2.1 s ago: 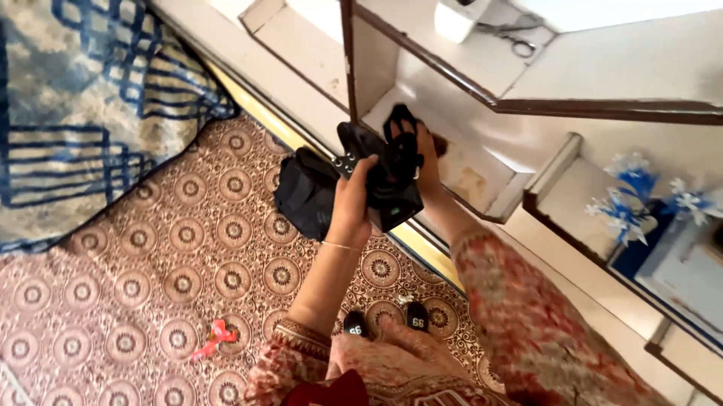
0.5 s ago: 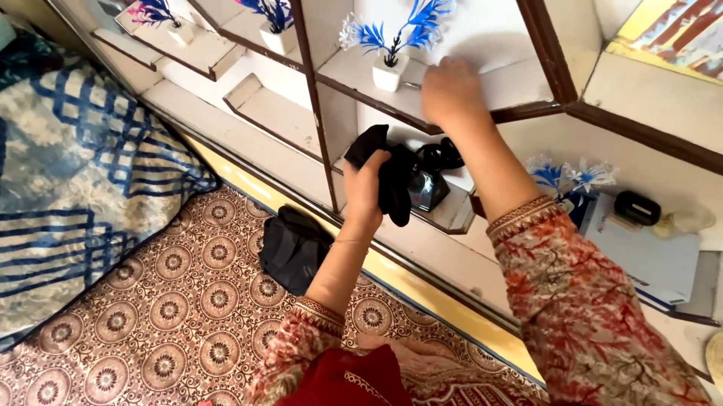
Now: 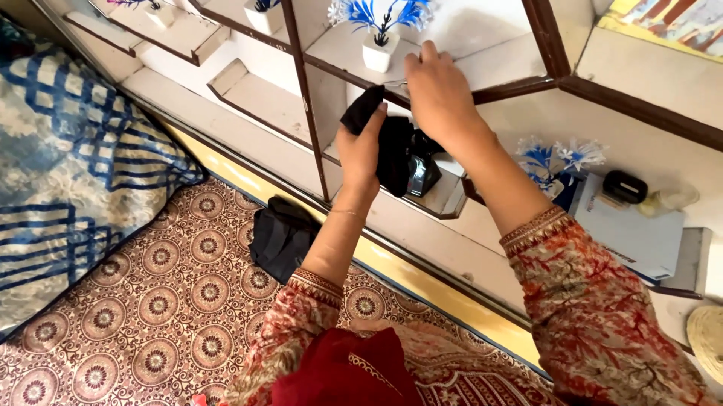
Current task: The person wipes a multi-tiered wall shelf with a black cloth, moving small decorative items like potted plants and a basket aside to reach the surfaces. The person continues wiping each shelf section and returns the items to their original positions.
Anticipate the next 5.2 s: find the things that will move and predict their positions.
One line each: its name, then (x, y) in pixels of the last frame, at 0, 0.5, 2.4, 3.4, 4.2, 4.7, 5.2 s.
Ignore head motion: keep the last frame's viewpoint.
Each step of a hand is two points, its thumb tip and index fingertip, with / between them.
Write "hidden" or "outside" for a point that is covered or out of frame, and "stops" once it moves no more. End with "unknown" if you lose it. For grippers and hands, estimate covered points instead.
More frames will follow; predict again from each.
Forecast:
black cloth: (384, 138) (397, 125) outside hidden (655, 141) outside (629, 18)
small metal scissors: (399, 83) (416, 76) hidden hidden hidden hidden hidden
family photo: (667, 23) (667, 23) (667, 23) (667, 23) (667, 23) outside outside
left hand: (380, 110)/(380, 107) (391, 90)/(396, 86) unknown
right hand: (418, 87)/(417, 73) (427, 85)/(429, 52) unknown

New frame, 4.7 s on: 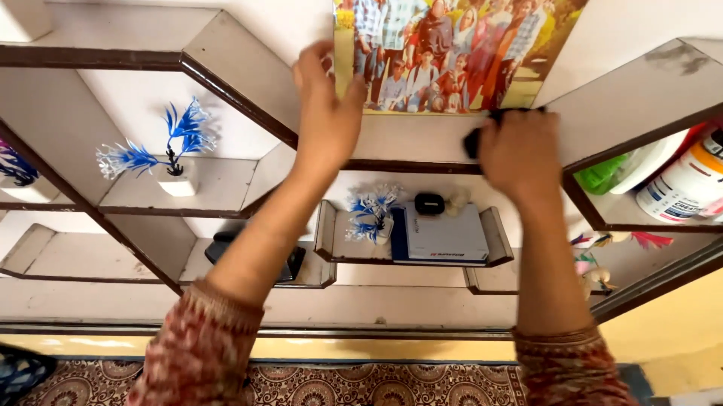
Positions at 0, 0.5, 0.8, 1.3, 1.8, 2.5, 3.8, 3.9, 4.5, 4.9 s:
black cloth: (486, 133) (346, 120) (353, 140) (395, 144) (324, 111) (124, 20) (232, 94) (223, 117) (160, 231) (270, 150)
family photo: (452, 47) (472, 59) (458, 55) (478, 41) (316, 90) stops
pink and blue plant in white pot: (20, 14) (20, 14) (20, 14) (20, 14) (20, 14) outside outside outside hidden hidden
blue and white plant in white pot: (174, 165) (174, 165) (174, 165) (174, 165) (174, 165) (174, 165) (174, 165) (174, 165) (174, 165) (148, 163)
left hand: (357, 84)/(334, 49) (358, 49)/(363, 45) (350, 44)/(355, 41) (364, 53)/(348, 55) (179, 92)/(162, 85) outside outside (51, 30)/outside (148, 236)/(145, 194) (210, 168)/(151, 160)
right hand: (484, 124)/(501, 139) (346, 134)/(353, 126) (358, 147)/(346, 133) (417, 133)/(393, 96) (336, 86)/(338, 60) (121, 12)/(137, 18) (258, 68)/(238, 62) (246, 93)/(227, 86) (147, 240)/(141, 216) (258, 155)/(293, 118)

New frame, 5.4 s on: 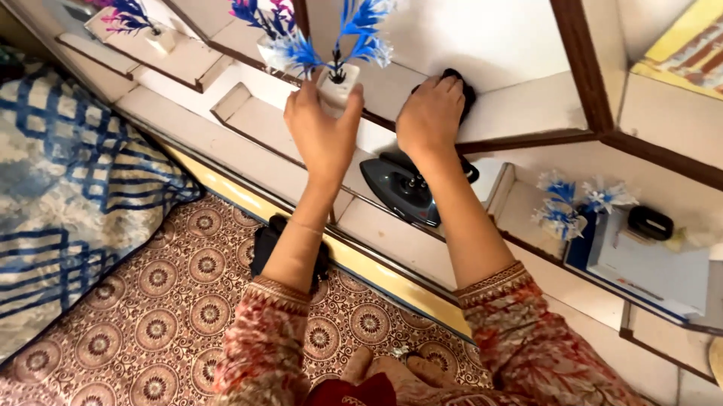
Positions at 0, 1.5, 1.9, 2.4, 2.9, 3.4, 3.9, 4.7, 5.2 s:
black cloth: (454, 92) (430, 117) (357, 134) (270, 96) (277, 10) outside (210, 46) (120, 5) (153, 12)
blue and white plant in white pot: (337, 72) (404, 52) (420, 68) (420, 68) (420, 68) (420, 68) (420, 68) (420, 68) hidden
pink and blue plant in white pot: (275, 32) (275, 32) (275, 32) (271, 37) (139, 8) outside outside (259, 3) (259, 3)
left hand: (359, 92)/(325, 74) (398, 93)/(383, 71) (320, 110)/(288, 90) (280, 58)/(263, 50) (170, 20)/(145, 17) (149, 6)/outside outside (197, 73)/(167, 43) (169, 39)/(131, 26)
right hand: (417, 107)/(436, 88) (446, 109)/(447, 89) (360, 118)/(380, 95) (270, 106)/(279, 88) (270, 41)/(283, 25) outside (207, 63)/(209, 36) (127, 12)/outside (138, 21)/(159, 16)

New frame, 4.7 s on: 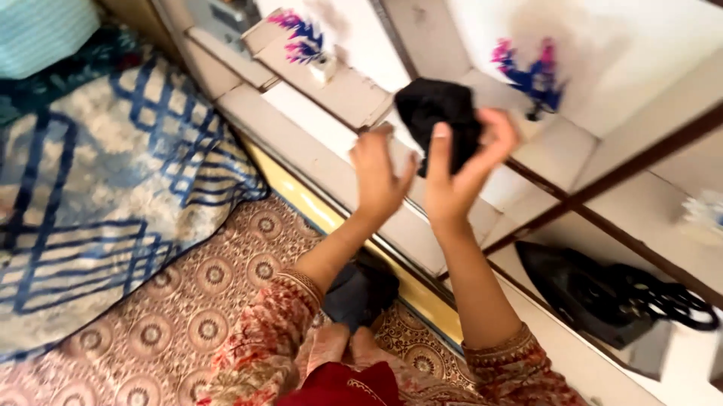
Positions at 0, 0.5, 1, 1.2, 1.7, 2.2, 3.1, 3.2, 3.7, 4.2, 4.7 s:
black cloth: (436, 120) (344, 67) (289, 58) (260, 27) (262, 69) (328, 146) (404, 160) (403, 161) (378, 242) (430, 251) (375, 199)
pink and blue plant in white pot: (316, 55) (308, 55) (221, 32) (186, 18) (222, 3) (305, 45) (322, 65) stops
left hand: (410, 157)/(392, 124) (329, 83)/(292, 63) (251, 55)/(231, 49) (219, 46)/(202, 47) (254, 38)/(235, 26) (335, 81)/(316, 65) (343, 213)/(338, 210) (337, 222)/(333, 221) (357, 250)/(357, 256) (355, 258)/(357, 266) (293, 212)/(298, 219)
right hand: (440, 127)/(479, 106) (327, 74)/(347, 70) (280, 83)/(277, 60) (247, 52)/(250, 17) (265, 88)/(251, 67) (332, 156)/(324, 136) (395, 179)/(407, 159) (391, 180)/(400, 157) (390, 231)/(399, 220) (417, 259)/(440, 242) (359, 207)/(375, 190)

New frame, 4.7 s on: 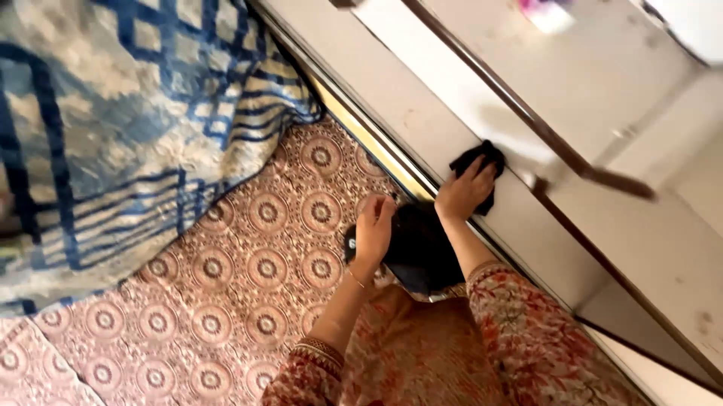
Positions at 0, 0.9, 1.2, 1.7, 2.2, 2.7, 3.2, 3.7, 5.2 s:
black cloth: (479, 169) outside (292, 17) (399, 134) (477, 202) (440, 251) (396, 304) (259, 161) outside
left hand: (391, 200)/(394, 205) (255, 108)/(265, 111) (300, 124)/(305, 125) (363, 196)/(369, 201) (386, 276)/(391, 282) (382, 324)/(393, 311) (388, 316)/(376, 300) (229, 136)/(246, 136) outside
right hand: (454, 176)/(483, 159) outside (296, 36)/(269, 8) (400, 149)/(383, 127) (469, 205)/(461, 192) (455, 257)/(441, 224) (428, 298)/(396, 256) (276, 157)/(253, 123) outside

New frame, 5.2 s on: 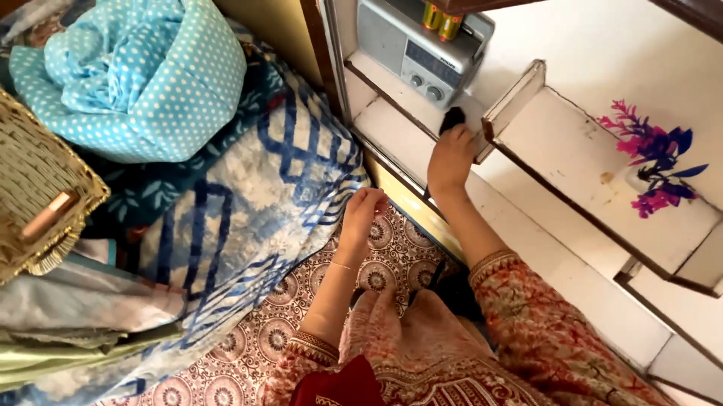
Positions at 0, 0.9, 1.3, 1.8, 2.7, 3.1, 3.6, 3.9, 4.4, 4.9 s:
black cloth: (453, 121) (367, 50) (339, 148) outside outside outside outside outside outside outside
left hand: (382, 190)/(385, 196) (332, 207)/(337, 213) (334, 183)/(333, 189) (321, 26)/(395, 12) (335, 54)/(366, 63) (346, 43)/(376, 50) (363, 56)/(376, 55) (352, 68)/(365, 68) (299, 103)/(303, 102) (329, 112)/(333, 114)
right hand: (451, 138)/(455, 133) (368, 63)/(369, 60) (357, 152)/(341, 134) (389, 35)/outside outside outside outside outside outside outside

